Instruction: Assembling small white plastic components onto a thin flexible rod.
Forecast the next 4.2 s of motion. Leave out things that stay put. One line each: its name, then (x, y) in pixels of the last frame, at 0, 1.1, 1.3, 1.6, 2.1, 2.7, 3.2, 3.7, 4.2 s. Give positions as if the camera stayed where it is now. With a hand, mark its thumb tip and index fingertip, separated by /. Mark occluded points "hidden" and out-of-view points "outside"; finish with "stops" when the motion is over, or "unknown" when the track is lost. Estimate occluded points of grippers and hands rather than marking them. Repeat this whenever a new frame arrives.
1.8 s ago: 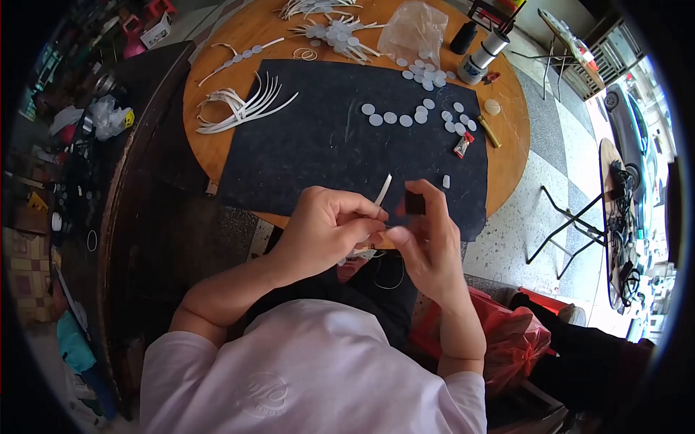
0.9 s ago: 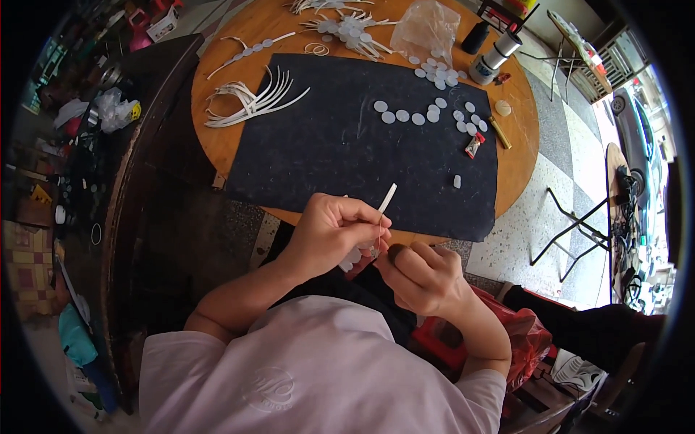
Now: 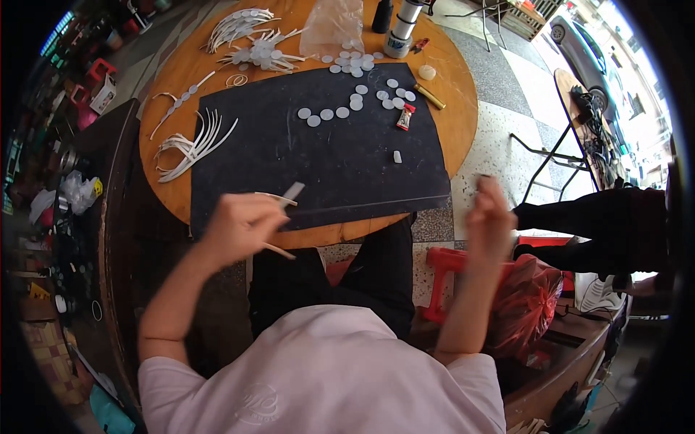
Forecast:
white strap with round plastic discs: (271, 213) (226, 205) (234, 186) (152, 148) hidden (216, 124) (285, 161) (297, 204) (316, 211)
red thread snips: (419, 46) (419, 46) (419, 46) (419, 46) (419, 46) (390, 89) (339, 169) (344, 198) (363, 197)
needle with thin white thread: hidden (335, 274) (313, 186) (303, 181) (290, 174) (278, 168) (318, 272) (315, 298) (326, 300)
left hand: (280, 215)/(280, 214) (258, 176)/(255, 183) (264, 155)/(262, 164) (160, 122)/(161, 129) unknown
right hand: (498, 188)/(489, 182) (448, 157)/(440, 151) (434, 111)/(431, 106) (438, 101)/(439, 97) (424, 46)/(419, 40) (448, 47)/(444, 42) (333, 174)/(339, 158) (335, 198)/(353, 192) (348, 200)/(358, 199)

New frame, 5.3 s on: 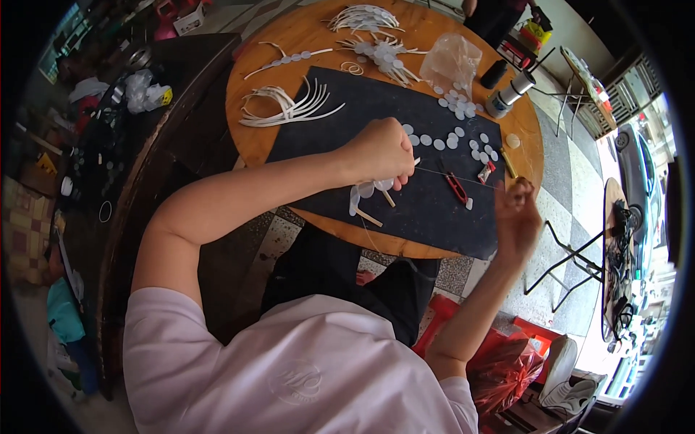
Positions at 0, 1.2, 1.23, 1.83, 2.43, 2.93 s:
white strap with round plastic discs: (374, 186) (272, 85) (268, 86) (217, 69) (357, 170) (357, 170)
needle with thin white thread: (462, 178) (422, 225) (422, 228) (398, 274) (439, 315) (436, 258)
left hand: (402, 164)/(405, 171) (281, 77)/(283, 79) (278, 77)/(280, 79) (238, 58)/(238, 57) (369, 221)/(374, 221) (344, 173)/(338, 168)
right hand: (532, 195)/(532, 188) (560, 352)/(563, 343) (560, 354)/(562, 344) (556, 399)/(562, 392) (531, 350)/(532, 346) (437, 256)/(437, 258)

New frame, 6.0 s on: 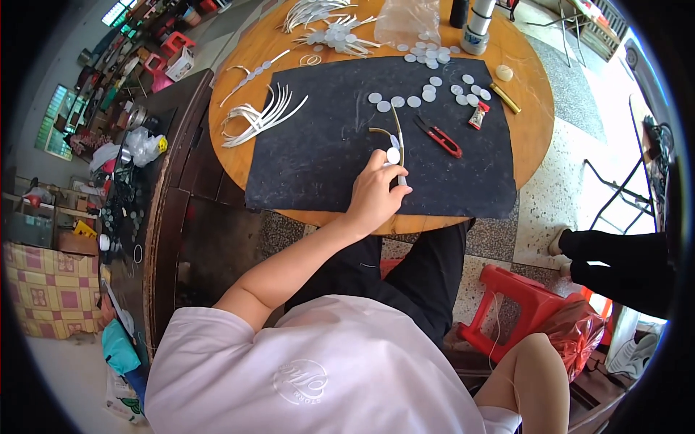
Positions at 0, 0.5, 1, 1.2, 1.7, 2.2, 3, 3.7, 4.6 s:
white strap with round plastic discs: (394, 155) (392, 120) (344, 156) (338, 170) (330, 181) (338, 176) (373, 169) (372, 180) (238, 183)
small white cap: (402, 181) (398, 145) stops
left hand: (406, 187)/(404, 172) (402, 150)/(401, 135) (347, 170)/(356, 138) (343, 181)/(349, 147) (337, 195)/(340, 160) (337, 186)/(349, 164) (363, 192)/(380, 171) (361, 206)/(370, 193) (240, 206)/(241, 197)

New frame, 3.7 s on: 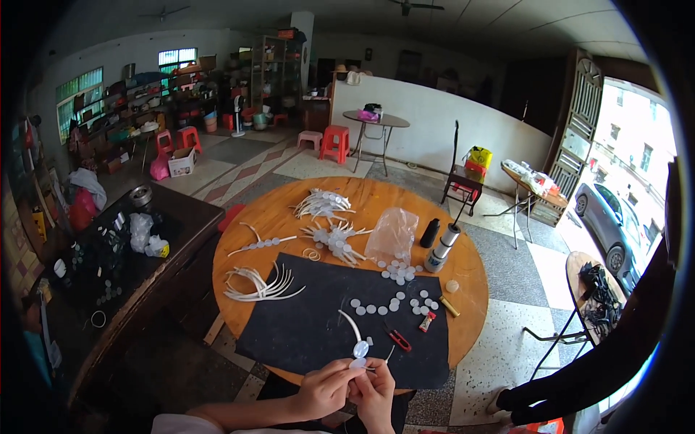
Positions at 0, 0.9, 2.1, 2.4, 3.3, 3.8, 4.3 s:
white strap with round plastic discs: (359, 361) (259, 339) (242, 279) (225, 228) (329, 201) (301, 193) (325, 202)
left hand: (350, 376)/(360, 369) (254, 355)/(259, 350) (232, 289)/(241, 287) (222, 245)/(227, 241) (330, 214)/(345, 198) (277, 183)/(313, 205) (241, 159)/(335, 182)
right hand: (360, 367)/(360, 364) (266, 340)/(265, 337) (258, 287)/(264, 279) (265, 264)/(263, 267) (353, 219)/(347, 218) (329, 209)/(326, 210) (355, 214)/(350, 211)

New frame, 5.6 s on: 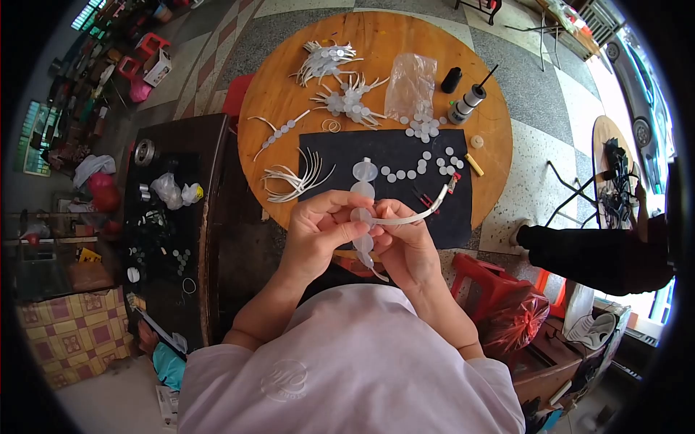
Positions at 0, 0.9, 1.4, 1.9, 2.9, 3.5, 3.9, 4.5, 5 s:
white strap with round plastic discs: (363, 215) (330, 213) (323, 147) (199, 175) (359, 266) (357, 277) (360, 279) (372, 277) (381, 278)
needle with thin white thread: hidden hidden (488, 184) (416, 188) hidden hidden hidden hidden hidden
left hand: (361, 225)/(366, 203) (343, 230)/(340, 205) (323, 151)/(324, 138) (207, 178)/(203, 166) (354, 265)/(360, 250) (351, 273)/(359, 265) (353, 271)/(361, 272) (372, 282)/(380, 272) (386, 285)/(394, 276)
right hand: (384, 214)/(382, 211) (427, 188)/(427, 189) (546, 243)/(548, 233) (543, 264)/(543, 260) (382, 278)/(379, 279) (379, 289)/(372, 282) (380, 296)/(374, 282) (391, 277)/(384, 272) (391, 277)/(387, 271)

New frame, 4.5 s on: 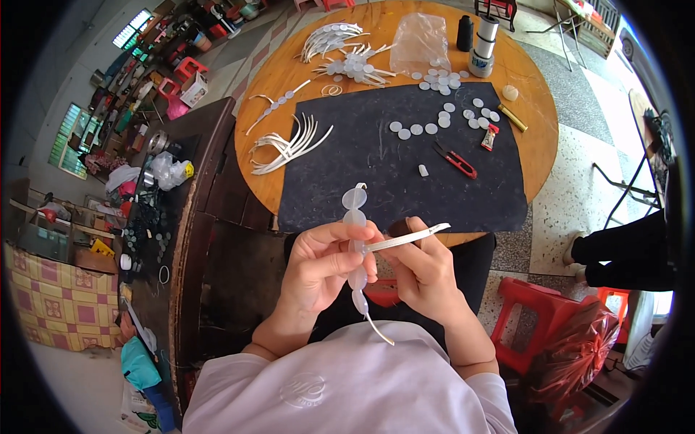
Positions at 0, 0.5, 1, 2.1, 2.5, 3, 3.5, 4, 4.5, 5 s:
white strap with round plastic discs: (357, 247) (377, 256) (376, 258) (381, 270) (382, 266) (383, 254) (362, 222) (375, 249) (386, 251) (350, 225)
needle with thin white thread: hidden hidden hidden hidden hidden hidden (451, 234) (385, 250) (398, 249) (416, 239)
left hand: (355, 255)/(368, 230) (385, 266)/(398, 245) (380, 266)/(395, 248) (384, 283)/(399, 263) (382, 281)/(400, 259) (381, 266)/(396, 246) (372, 229)/(377, 204) (383, 258)/(396, 227) (392, 255)/(407, 230) (355, 223)/(363, 204)
right hand: (399, 258)/(380, 240) (401, 264)/(389, 244) (406, 260)/(394, 247) (405, 261)/(393, 287) (406, 258)/(388, 249) (406, 250)/(394, 232) (427, 230)/(427, 224) (395, 245)/(394, 240) (403, 250)/(403, 246) (453, 242)/(459, 234)

